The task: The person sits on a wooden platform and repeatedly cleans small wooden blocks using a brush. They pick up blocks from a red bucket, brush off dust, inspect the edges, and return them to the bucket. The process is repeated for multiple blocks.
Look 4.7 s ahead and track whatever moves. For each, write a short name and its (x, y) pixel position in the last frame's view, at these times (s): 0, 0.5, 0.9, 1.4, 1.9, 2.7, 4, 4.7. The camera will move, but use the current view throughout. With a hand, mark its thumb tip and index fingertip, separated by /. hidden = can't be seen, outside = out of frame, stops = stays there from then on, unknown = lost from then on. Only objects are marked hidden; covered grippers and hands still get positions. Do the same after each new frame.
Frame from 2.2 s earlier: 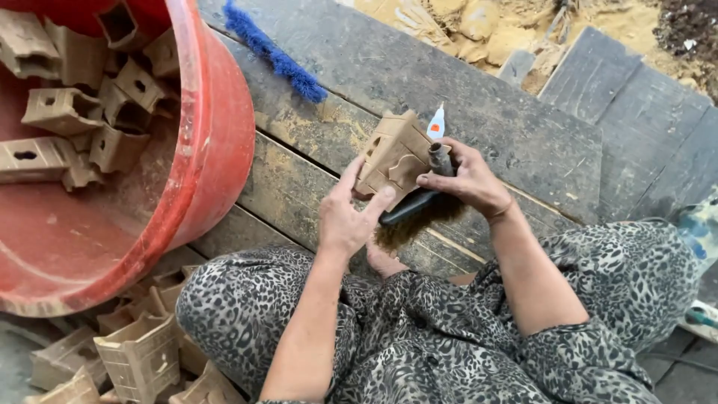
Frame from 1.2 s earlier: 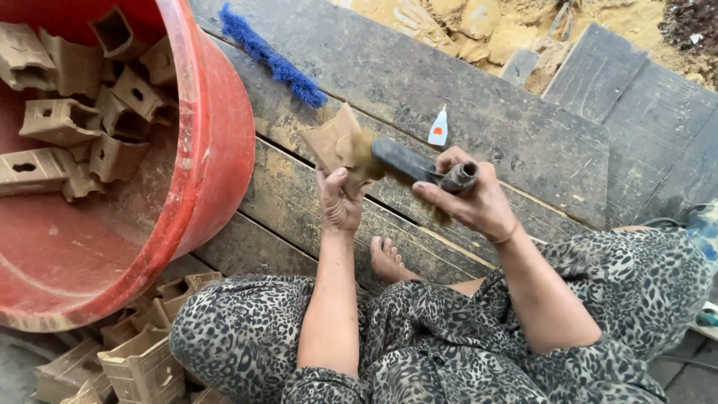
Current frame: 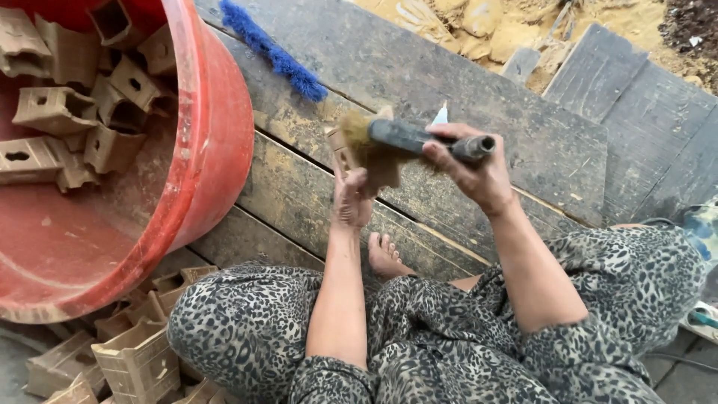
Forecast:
hollow carved wooden block: (363, 151) (358, 155) (342, 147) (345, 144) (358, 154) (358, 148) (361, 147) (354, 143)
dark-handled brush with yellow bristles: (406, 140) (413, 137) (445, 130) (431, 132) (456, 109) (430, 130) (443, 116) (441, 120)
left hand: (365, 167)/(337, 136) (366, 175)/(334, 139) (307, 158)/(336, 142) (315, 154)/(338, 136) (388, 162)/(338, 139) (326, 157)/(332, 127) (382, 164)/(323, 133) (382, 160)/(328, 137)
right hand: (415, 152)/(421, 136) (419, 148)/(424, 136) (457, 140)/(461, 132) (448, 134)/(450, 132) (463, 121)/(473, 111) (442, 144)/(446, 125) (453, 126)/(464, 118) (449, 122)/(455, 117)

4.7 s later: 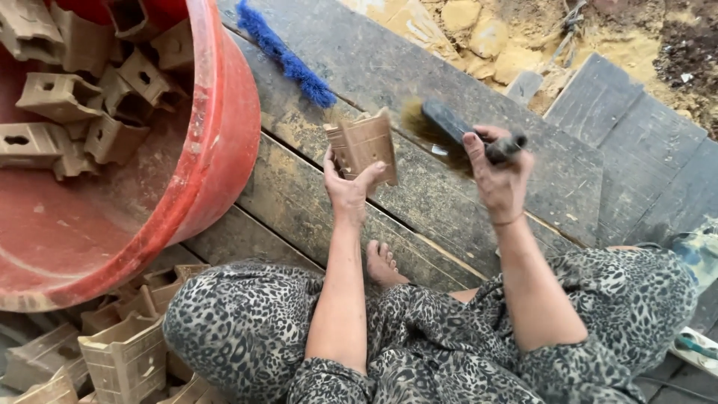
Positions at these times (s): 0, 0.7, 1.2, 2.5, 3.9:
hollow carved wooden block: (362, 148) (372, 162) (365, 164) (379, 163) (380, 164)
dark-handled brush with yellow bristles: (452, 132) (446, 138) (429, 163) (438, 137) (439, 136)
left hand: (389, 168)/(336, 141) (328, 155)/(359, 131) (328, 152)/(360, 138) (405, 169)/(348, 128) (342, 153)/(368, 139)
right hand: (460, 135)/(466, 131) (453, 154)/(464, 131) (443, 167)/(449, 154) (441, 150)/(455, 136) (437, 150)/(442, 132)

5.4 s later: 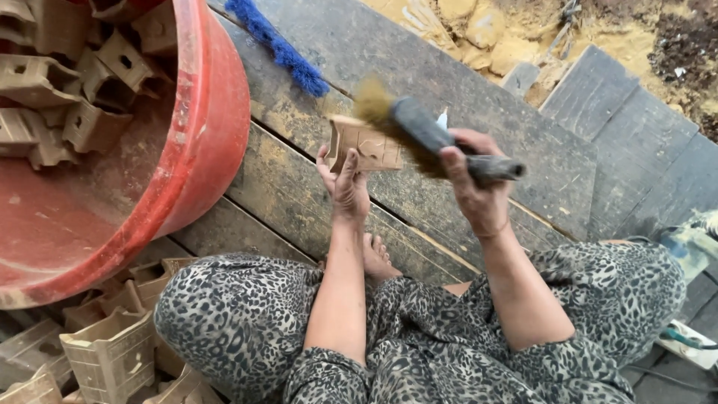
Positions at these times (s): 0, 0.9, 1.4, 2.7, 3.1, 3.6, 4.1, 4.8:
dark-handled brush with yellow bristles: (426, 135) (419, 151) (457, 141) (454, 135) (453, 141) (465, 134) (456, 134) (441, 128)
left hand: (354, 145)/(324, 145) (342, 143)/(324, 145) (326, 151)/(324, 140) (336, 153)/(354, 133) (329, 141)/(352, 128) (385, 160)/(348, 126) (327, 154)/(347, 130) (348, 157)/(363, 137)
right hand: (439, 149)/(443, 134) (426, 158)/(430, 159) (473, 144)/(478, 135) (455, 147)/(462, 138) (466, 144)/(472, 138) (486, 154)/(491, 130) (463, 137)/(472, 133) (438, 138)/(446, 129)

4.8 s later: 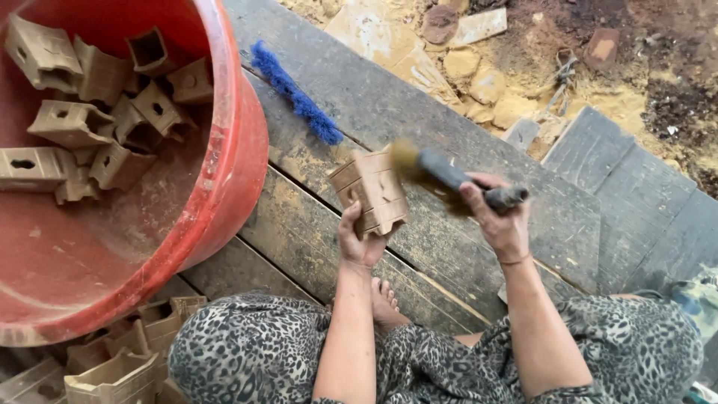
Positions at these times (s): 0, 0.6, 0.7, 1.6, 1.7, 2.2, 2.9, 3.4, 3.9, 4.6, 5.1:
hollow carved wooden block: (369, 191) (368, 186) (364, 181) (369, 191) (362, 190) (362, 174) (400, 188) (339, 175) (365, 224) (327, 200) (284, 208)
dark-handled brush with yellow bristles: (449, 180) (457, 179) (464, 179) (457, 176) (460, 180) (509, 165) (543, 159) (453, 226) (405, 229) stops
left hand: (359, 201)/(372, 183) (346, 196)/(363, 182) (336, 191)/(356, 176) (331, 190)/(369, 180) (326, 190)/(361, 181) (402, 202)/(351, 174) (417, 221)/(370, 185) (377, 198)/(319, 177) (378, 265)/(354, 208) (359, 215)/(303, 190) (306, 205)/(257, 207)
right hand: (446, 188)/(453, 180) (467, 184)/(474, 180) (478, 184)/(483, 179) (463, 190)/(470, 182) (473, 188)/(478, 183) (532, 166)/(530, 170) (579, 175)/(575, 176) (446, 210)/(460, 219) (392, 269)/(390, 197) (360, 237)/(358, 211) (359, 201)/(378, 175)

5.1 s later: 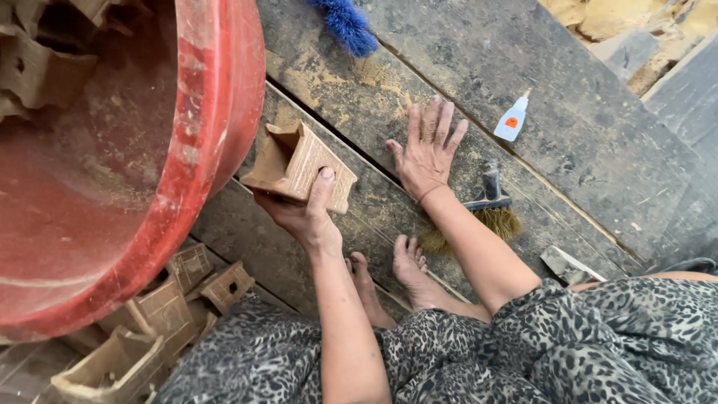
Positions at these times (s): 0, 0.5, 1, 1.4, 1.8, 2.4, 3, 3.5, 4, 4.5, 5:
hollow carved wooden block: (300, 169) (327, 155) (363, 158) (383, 161) (402, 164) (406, 168) (402, 167) (372, 157) (379, 158) (412, 167) (423, 174)
left hand: (331, 167)/(261, 165) (366, 177)/(292, 144) (381, 188)/(317, 143) (399, 187)/(348, 140) (406, 186)/(376, 141) (415, 189)/(385, 143) (414, 187)/(376, 145) (395, 177)/(335, 138) (394, 178)/(341, 139) (424, 186)/(382, 146) (427, 195)/(402, 147)
right hand: (386, 141)/(413, 106) (398, 140)/(422, 101) (417, 121)/(423, 104) (425, 113)/(432, 118) (429, 126)/(432, 124) (434, 119)/(437, 122) (414, 128)/(431, 109) (415, 149)/(450, 123) (415, 127)/(422, 125) (441, 128)/(441, 131) (447, 132)/(451, 128)

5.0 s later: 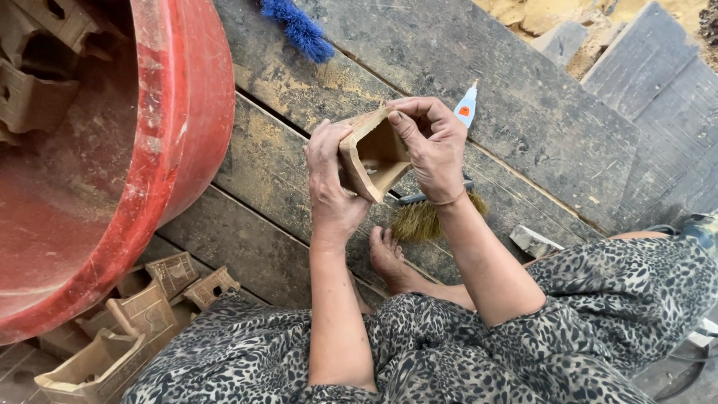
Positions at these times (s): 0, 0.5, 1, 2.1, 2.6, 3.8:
small white glue bottle: (466, 108) (466, 108) (466, 106) (433, 132) (433, 134) (465, 116)
left hand: (382, 174)/(349, 127) (379, 176)/(348, 128) (392, 179)/(346, 133) (393, 186)/(357, 129) (387, 190)/(358, 127) (384, 187)/(345, 126)
right hand: (390, 112)/(394, 109) (383, 125)/(398, 106) (456, 107)/(478, 98) (426, 136)/(433, 118) (425, 135)/(432, 123) (455, 117)/(470, 105)

